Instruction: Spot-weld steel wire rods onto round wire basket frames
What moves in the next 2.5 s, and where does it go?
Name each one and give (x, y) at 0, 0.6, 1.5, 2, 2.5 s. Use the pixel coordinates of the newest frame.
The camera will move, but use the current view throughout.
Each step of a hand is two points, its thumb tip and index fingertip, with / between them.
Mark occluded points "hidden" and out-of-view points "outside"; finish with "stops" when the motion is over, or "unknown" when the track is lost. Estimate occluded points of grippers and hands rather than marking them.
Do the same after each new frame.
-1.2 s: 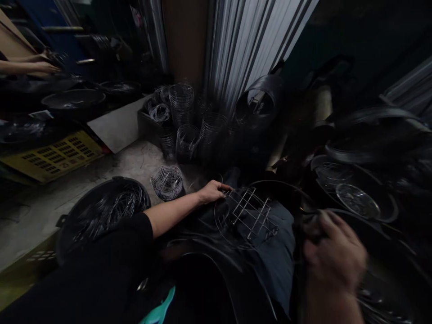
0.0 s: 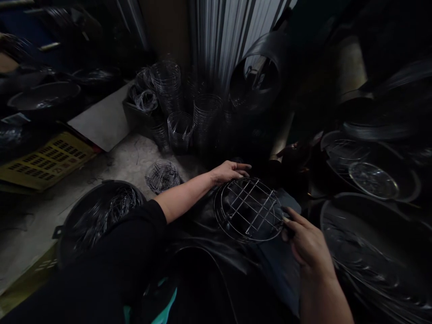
large steel wire ring: (248, 211) (249, 213) (250, 209) (257, 180) (253, 213)
left hand: (243, 180)/(252, 168) (224, 188)/(251, 178) (218, 173)/(222, 151) (216, 154)/(222, 135) (240, 178)/(243, 170)
right hand: (282, 217)/(283, 206) (272, 238)/(279, 210) (273, 224)/(280, 211) unknown

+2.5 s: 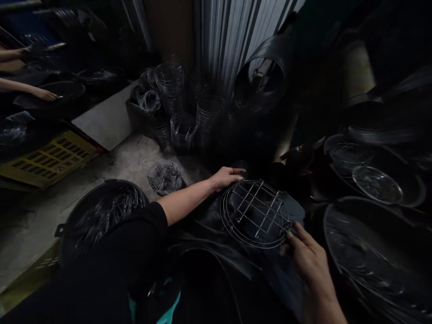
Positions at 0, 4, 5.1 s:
round wire basket frame: (257, 212) (232, 225) (259, 211)
large steel wire ring: (256, 215) (234, 191) (258, 213)
left hand: (243, 180)/(246, 171) (209, 222)/(219, 214) (240, 187)/(248, 166)
right hand: (284, 229)/(291, 219) (281, 224)/(275, 204) (294, 212)/(290, 205)

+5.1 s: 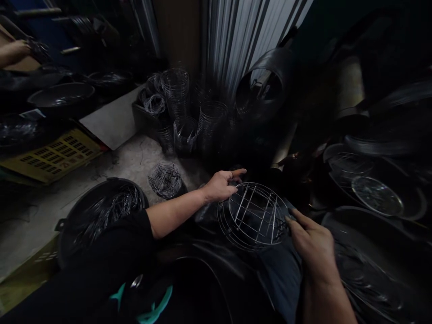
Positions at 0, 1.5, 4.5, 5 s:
round wire basket frame: (254, 214) (266, 220) hidden hidden
short steel wire rods: hidden outside outside (392, 308)
left hand: (236, 190)/(246, 170) (260, 214)/(268, 184) unknown
right hand: (289, 217)/(286, 210) outside outside (386, 294)/(384, 289)

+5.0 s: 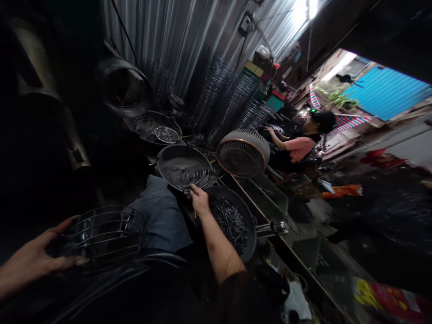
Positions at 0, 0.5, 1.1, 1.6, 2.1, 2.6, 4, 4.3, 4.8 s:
round wire basket frame: hidden (80, 207) (76, 210) (76, 202) (72, 182) (72, 178) (70, 205) (74, 195) (72, 178)
short steel wire rods: (191, 190) (156, 188) (85, 225) hidden hidden hidden hidden hidden hidden
right hand: (187, 188)/(187, 185) (156, 190)/(152, 187) (90, 231)/(89, 233) (94, 208)/(87, 211) (84, 185)/(81, 186) (79, 181)/(78, 182) (78, 213)/(74, 215) (89, 200)/(80, 201) (80, 181)/(75, 182)

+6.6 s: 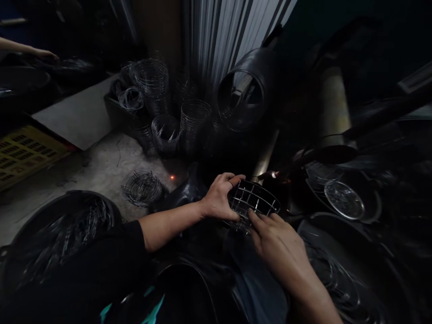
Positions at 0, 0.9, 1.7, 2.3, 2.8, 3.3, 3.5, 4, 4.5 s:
round wire basket frame: (252, 204) (266, 187) (268, 171) (250, 194) (255, 202) (263, 195) (265, 190) (266, 183) (267, 174)
left hand: (245, 221)/(247, 178) (257, 200)/(255, 161) (262, 181)/(257, 147) (233, 204)/(234, 164) (242, 216)/(249, 175) (252, 207)/(257, 167) (250, 202)/(257, 163) (251, 192)/(258, 157) (254, 183)/(254, 145)
right hand: (253, 225)/(248, 211) (270, 198)/(261, 193) (276, 199)/(279, 183) (249, 231)/(239, 223) (257, 218)/(249, 209) (265, 208)/(258, 202) (268, 202)/(262, 196) (269, 190)/(264, 185) unknown

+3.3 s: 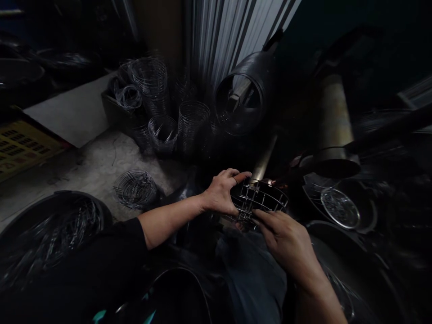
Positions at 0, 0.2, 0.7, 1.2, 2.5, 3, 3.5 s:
round wire basket frame: (259, 204) (261, 200) (262, 192) (263, 182) (257, 203) (262, 197) (264, 192)
left hand: (246, 217)/(253, 175) (245, 211)/(254, 170) (246, 200)/(255, 164) (250, 190)/(251, 151) (245, 215)/(249, 176) (246, 204)/(251, 168) (249, 198)/(252, 165)
right hand: (260, 218)/(253, 212) (264, 212)/(258, 206) (265, 199)/(260, 194) unknown

